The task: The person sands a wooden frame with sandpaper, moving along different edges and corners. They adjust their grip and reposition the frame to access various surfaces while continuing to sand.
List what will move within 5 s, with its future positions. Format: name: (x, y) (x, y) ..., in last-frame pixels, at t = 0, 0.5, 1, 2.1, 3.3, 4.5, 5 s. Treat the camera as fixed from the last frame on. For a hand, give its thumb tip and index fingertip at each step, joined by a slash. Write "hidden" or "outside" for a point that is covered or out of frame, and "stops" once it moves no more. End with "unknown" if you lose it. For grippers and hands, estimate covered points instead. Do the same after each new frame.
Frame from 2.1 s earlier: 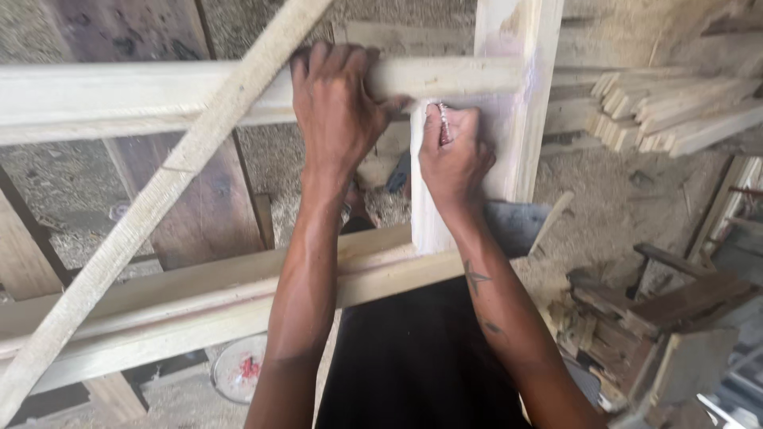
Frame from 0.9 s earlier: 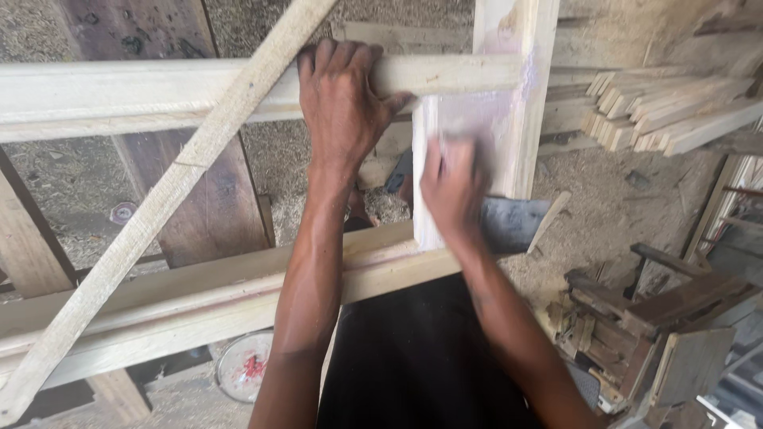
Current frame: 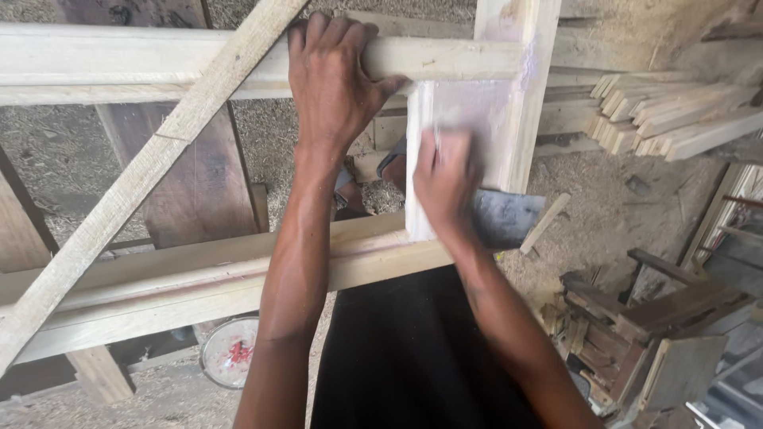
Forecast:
folded red sandpaper: (435, 150) (441, 160) (446, 157) (435, 158) (433, 177) (431, 166) (431, 183)
right hand: (426, 133)/(438, 139) (426, 139)/(440, 145) (430, 129)/(448, 130) (423, 138)/(432, 139) (422, 164)/(427, 167) (423, 147)/(429, 151) (423, 164)/(428, 168)

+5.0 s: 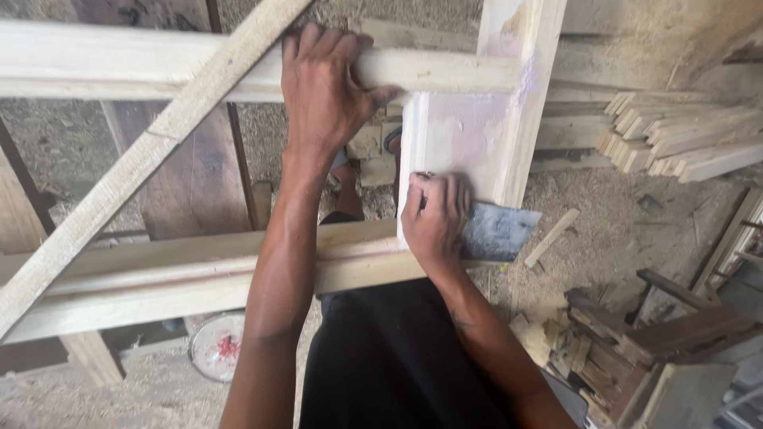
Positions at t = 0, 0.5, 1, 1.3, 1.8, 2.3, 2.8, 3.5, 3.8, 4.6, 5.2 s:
folded red sandpaper: (423, 191) (423, 191) (423, 178) (420, 189) (421, 183) (416, 178) (403, 184) (402, 147) (405, 111) (395, 127) (398, 112)
left hand: (396, 93)/(368, 43) (398, 98)/(368, 50) (401, 88)/(367, 41) (399, 88)/(366, 39) (395, 86)/(363, 35) (405, 188)/(397, 186) (396, 184)/(389, 191) (407, 145)/(396, 167) (404, 115)/(394, 132) (411, 113)/(397, 135) (413, 101)/(398, 121)
right hand: (416, 171)/(421, 175) (414, 176)/(419, 179) (417, 164)/(422, 166) (411, 169)/(416, 172) (407, 171)/(414, 174) (402, 217)/(413, 190) (395, 229)/(413, 187) (397, 197)/(423, 147) (398, 167)/(421, 117) (508, 204)/(531, 185) (502, 201)/(526, 184)

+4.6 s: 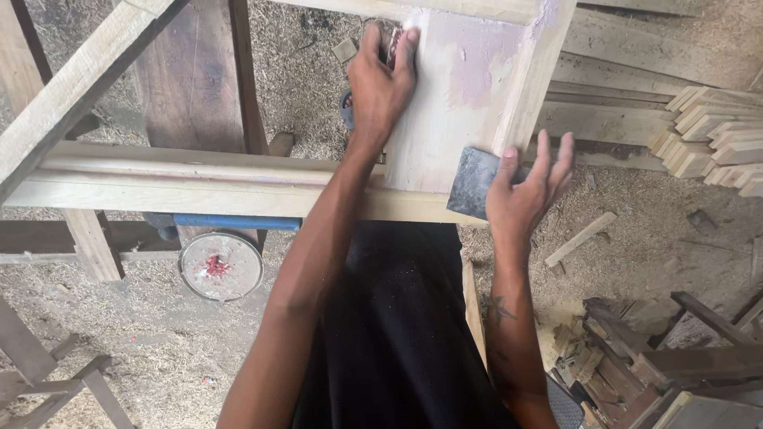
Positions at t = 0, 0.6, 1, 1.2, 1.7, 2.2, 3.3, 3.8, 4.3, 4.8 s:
folded red sandpaper: (393, 48) (397, 28) (395, 24) (384, 99) (386, 79) (390, 97) (396, 23) (390, 35) (390, 32) (395, 22)
left hand: (411, 31)/(396, 57) (414, 15)/(396, 40) (411, 17)/(394, 40) (400, 87)/(380, 110) (410, 72)/(388, 95) (406, 82)/(389, 97) (415, 17)/(404, 43) (402, 25)/(391, 51) (405, 25)/(395, 57) (409, 13)/(397, 48)

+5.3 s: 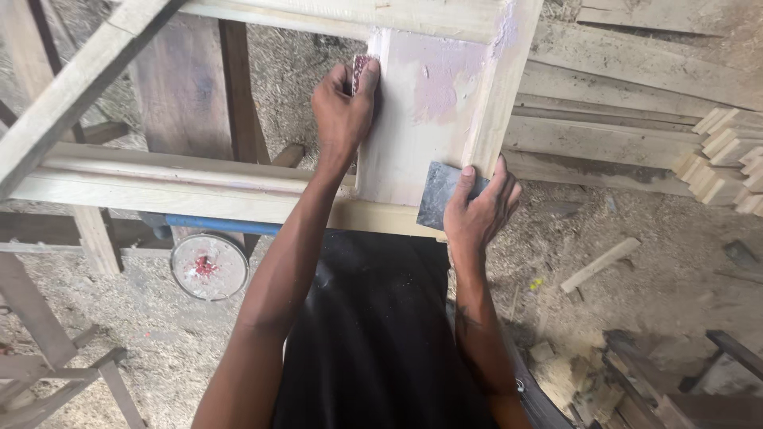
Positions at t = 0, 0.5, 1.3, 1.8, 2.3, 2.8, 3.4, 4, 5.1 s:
folded red sandpaper: (359, 74) (358, 55) (363, 43) (355, 89) (351, 136) (353, 128) (355, 146) (369, 76) (354, 132)
gray metal scraper blade: (447, 195) (446, 198) (447, 194) (447, 196) (448, 192) (450, 196) (448, 194) (448, 193) (460, 210)
left hand: (370, 63)/(362, 90) (369, 49)/(366, 76) (374, 42)/(375, 62) (368, 76)/(364, 97) (364, 134)/(361, 141) (366, 123)/(355, 142) (367, 150)/(350, 154) (374, 75)/(366, 92) (362, 128)/(350, 141)
right hand: (466, 170)/(498, 157) (466, 173)/(500, 160) (467, 170)/(499, 157) (464, 172)/(497, 157) (466, 170)/(498, 157) (465, 173)/(495, 161) (466, 169)/(497, 157) (467, 169)/(497, 158) (424, 231)/(484, 192)

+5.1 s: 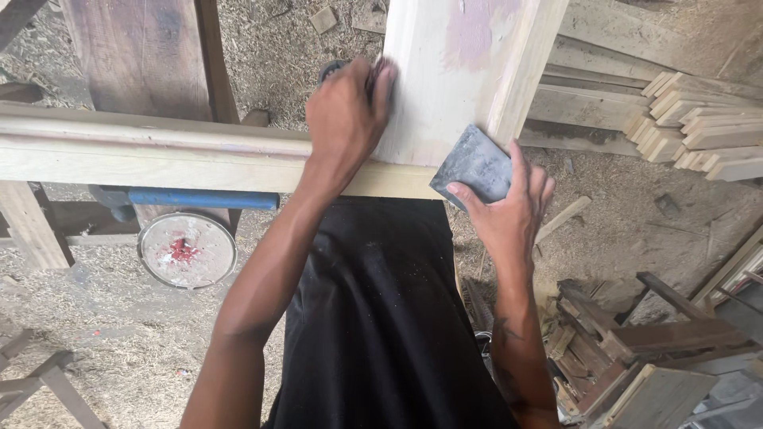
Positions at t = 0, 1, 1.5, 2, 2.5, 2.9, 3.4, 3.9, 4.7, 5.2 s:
folded red sandpaper: (378, 74) (107, 156) (102, 142) (108, 139) (115, 136) (126, 133) (320, 206) hidden hidden hidden
gray metal scraper blade: (476, 168) (392, 156) (327, 174) (490, 83) (481, 88) stops
left hand: (390, 69)/(371, 86) (75, 160)/(114, 165) (71, 145)/(108, 155) (69, 145)/(116, 152) (61, 129)/(116, 146) (85, 129)/(128, 142) (305, 168)/(323, 185) (33, 100)/(61, 115) (42, 92)/(81, 129) (43, 115)/(64, 133)
right hand: (449, 191)/(515, 146) (373, 154)/(366, 142) (346, 175)/(313, 151) (465, 106)/(493, 88) (392, 242)/(457, 198) (315, 294)/(372, 225) (311, 218)/(285, 154) (343, 203)/(333, 153) (253, 209)/(224, 162) (262, 182)/(220, 155)

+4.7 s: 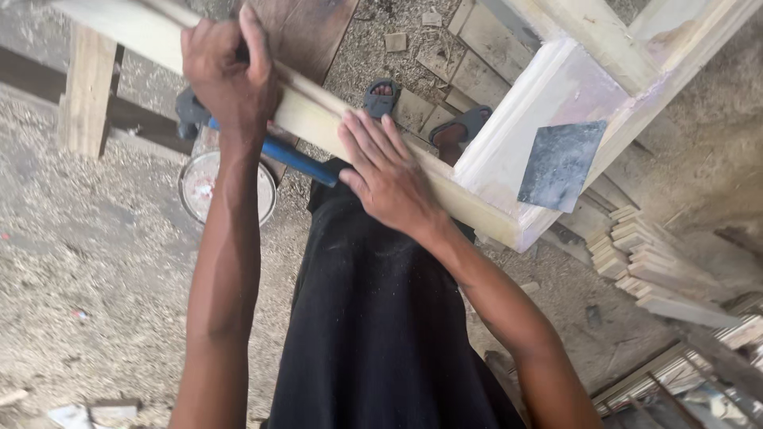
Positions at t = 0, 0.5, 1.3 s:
left hand: (249, 8)/(252, 51) (245, 27)/(244, 48) (239, 20)/(242, 49)
right hand: (351, 182)/(353, 134) (370, 163)/(350, 126) (361, 180)/(342, 122)

